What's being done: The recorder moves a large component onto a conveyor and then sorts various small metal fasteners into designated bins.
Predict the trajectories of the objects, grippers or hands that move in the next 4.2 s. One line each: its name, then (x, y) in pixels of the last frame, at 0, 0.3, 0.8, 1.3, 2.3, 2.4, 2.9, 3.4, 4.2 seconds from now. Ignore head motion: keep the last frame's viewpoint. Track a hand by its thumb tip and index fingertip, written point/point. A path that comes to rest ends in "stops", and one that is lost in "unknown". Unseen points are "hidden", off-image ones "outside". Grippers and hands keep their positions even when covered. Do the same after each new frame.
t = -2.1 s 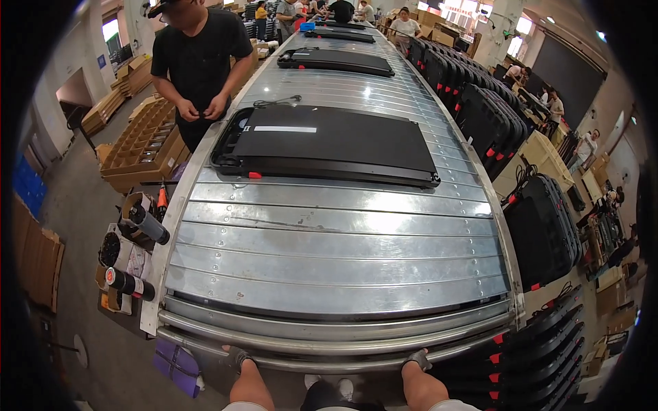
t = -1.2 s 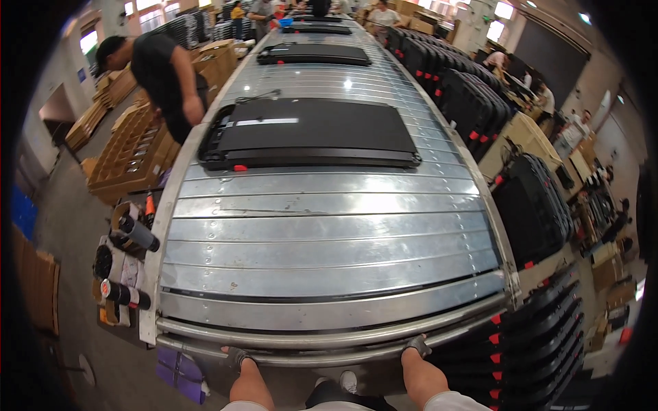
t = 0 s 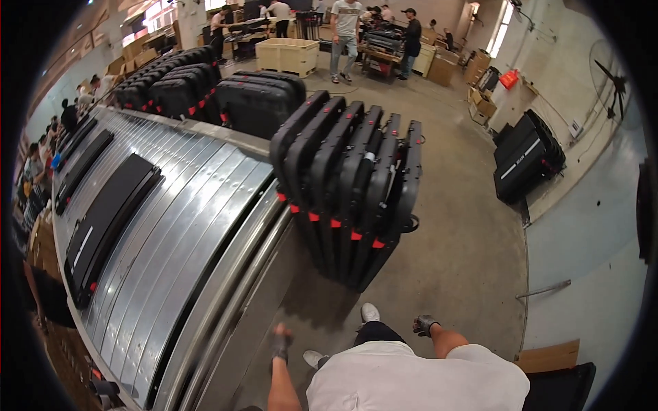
black treadmill deck with white stripe: (391, 216) (391, 216) (378, 210) (400, 245) (331, 324) (329, 329) (324, 353) (308, 375) (182, 343)
left hand: (276, 327)/(283, 334) (407, 166)/(404, 162) (407, 128)/(405, 124) (445, 179)/(452, 160) (300, 386)/(293, 376) (290, 396)/(283, 387) outside outside outside
right hand: (414, 318)/(411, 321) (421, 317)/(418, 320) (445, 349)/(445, 352) (444, 197)/(438, 198) (386, 293)/(384, 277) (385, 290)/(379, 273) (368, 295)/(362, 289) (349, 328)/(341, 323) (150, 284)/(155, 255)

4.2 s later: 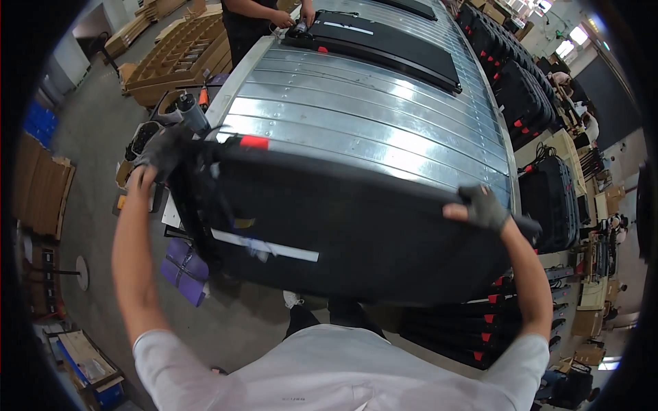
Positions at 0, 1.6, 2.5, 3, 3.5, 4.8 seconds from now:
black treadmill deck with white stripe: (344, 228) (368, 203) (355, 192) stops
left hand: (183, 146)/(184, 134) (305, 228)/(309, 239) (232, 324)/(232, 327) (202, 334)/(204, 334) (146, 306)/(148, 308) (148, 180)/(152, 174)
right hand: (445, 216)/(463, 204) (446, 262)/(430, 258) (335, 301)/(336, 302) (272, 288)/(276, 291) (187, 247)/(190, 251) (157, 322)/(160, 325)

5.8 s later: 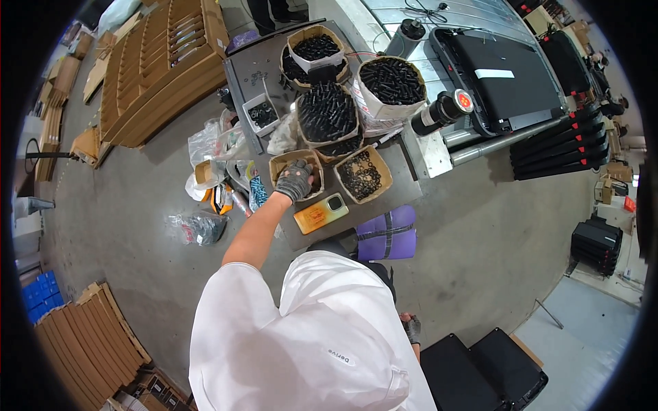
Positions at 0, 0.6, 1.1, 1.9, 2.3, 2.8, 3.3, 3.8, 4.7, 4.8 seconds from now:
first handful of black bolts: (303, 173) (299, 175) (296, 207) (309, 209) (319, 217) (336, 184) (345, 180) stops
handful of small black washers: hidden hidden (357, 173) (370, 177) (367, 177) (370, 182) (365, 186) stops
left hand: (309, 180)/(310, 167) (305, 184)/(305, 177) (296, 208)/(294, 203) (313, 211)/(314, 205) (326, 220)/(323, 213) (340, 190)/(340, 183) (350, 183)/(348, 177) (357, 183)/(353, 176) (352, 181)/(352, 177) (351, 180)/(352, 176)
right hand: (405, 313)/(404, 313) (382, 218)/(384, 214) (354, 186)/(345, 168) (367, 171)/(365, 169) (378, 171)/(367, 165) (376, 174)/(370, 169) (372, 176)/(369, 175) (369, 178)/(368, 176) (364, 185)/(365, 181) (364, 184)/(365, 181)

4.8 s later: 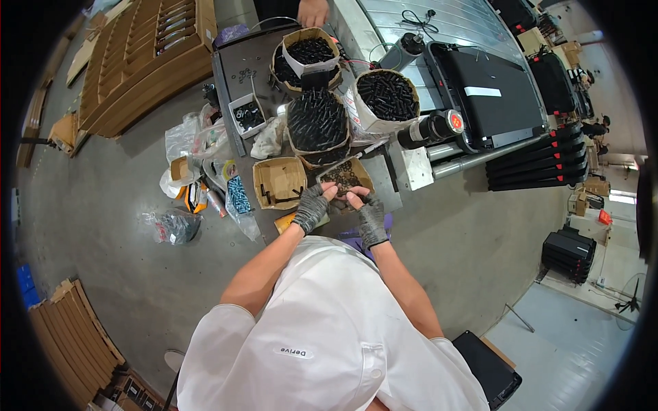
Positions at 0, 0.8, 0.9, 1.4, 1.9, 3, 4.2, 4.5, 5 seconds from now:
handful of small black washers: (345, 199) (360, 197) (353, 196) stops
left hand: (335, 190)/(336, 185) (321, 187)/(324, 183) (322, 187)/(326, 184) (326, 191)/(328, 191) (332, 192)/(333, 192) (339, 189)/(340, 192) stops
right hand: (349, 195)/(350, 191) (374, 191)/(362, 182) (367, 191)/(356, 181) (360, 193)/(354, 180) (360, 195)/(355, 186) (364, 195)/(360, 186) (355, 194)/(353, 189) (350, 197)/(352, 195) (347, 196)/(348, 192)

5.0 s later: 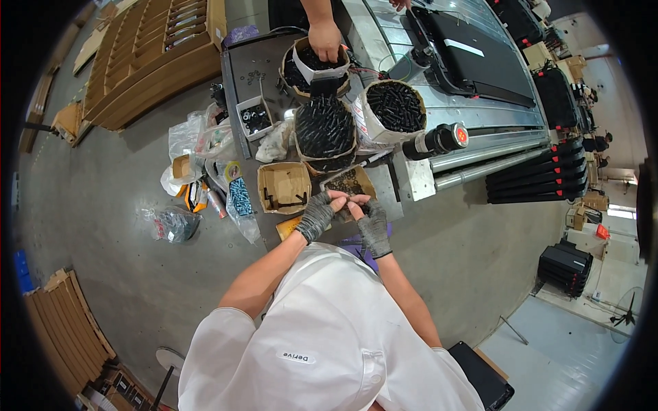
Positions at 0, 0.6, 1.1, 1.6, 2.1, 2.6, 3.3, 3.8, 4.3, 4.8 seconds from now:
first handful of black bolts: (341, 201) (340, 206) (338, 205) (339, 199) (338, 197) (331, 150) (326, 119) (326, 125) (326, 127) hidden
handful of small black washers: (354, 208) hidden hidden hidden hidden (347, 195) (357, 209) (352, 208) (356, 209) (362, 211)
left hand: (343, 199)/(346, 197) (340, 215)/(342, 203) (340, 211)/(338, 200) (344, 200)/(343, 193) (350, 201)/(350, 194) (340, 154)/(339, 151) (336, 130)/(329, 119) (340, 138)/(330, 129) (341, 137)/(329, 135) (300, 128)/(293, 129)
right hand: (351, 204)/(352, 200) (345, 208)/(347, 202) (343, 209)/(344, 204) (355, 194)/(339, 193) (356, 196)/(340, 191) (361, 185)/(345, 181) (368, 199)/(357, 198) (361, 198)/(353, 198) (366, 199)/(355, 197) (372, 201)/(365, 198)

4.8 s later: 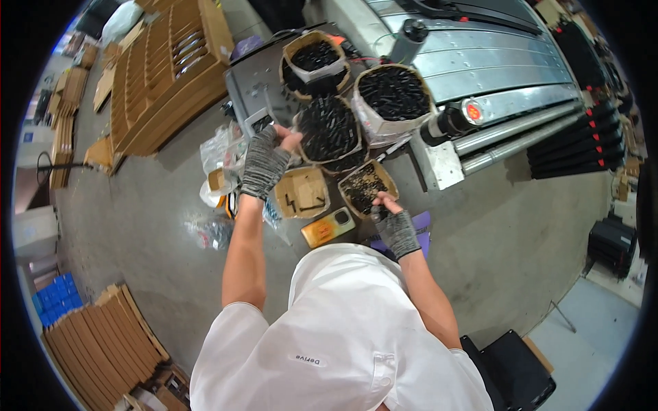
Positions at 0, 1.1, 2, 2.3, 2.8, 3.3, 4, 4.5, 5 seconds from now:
handful of small black washers: (379, 209) (376, 225) (375, 224) (373, 225) (377, 223) (369, 217) (373, 213) stops
second handful of black bolts: hidden (298, 184) (306, 184) (303, 188) (306, 190) (300, 185) (347, 204) (356, 201) (353, 212)
left hand: (296, 136)/(290, 138) (310, 185)/(308, 175) (313, 184)/(310, 177) (311, 187)/(304, 183) (318, 196)/(312, 185) (308, 187)/(305, 179) (353, 209)/(355, 200) (361, 204)/(363, 198) (357, 210)/(361, 206)
right hand: (389, 197)/(381, 194) (388, 215)/(380, 212) (387, 217)/(380, 214) (386, 215)/(379, 213) (387, 215)/(379, 213) (384, 210)/(369, 201) (379, 207)/(375, 202) (377, 207)/(375, 204) (386, 203)/(379, 195)

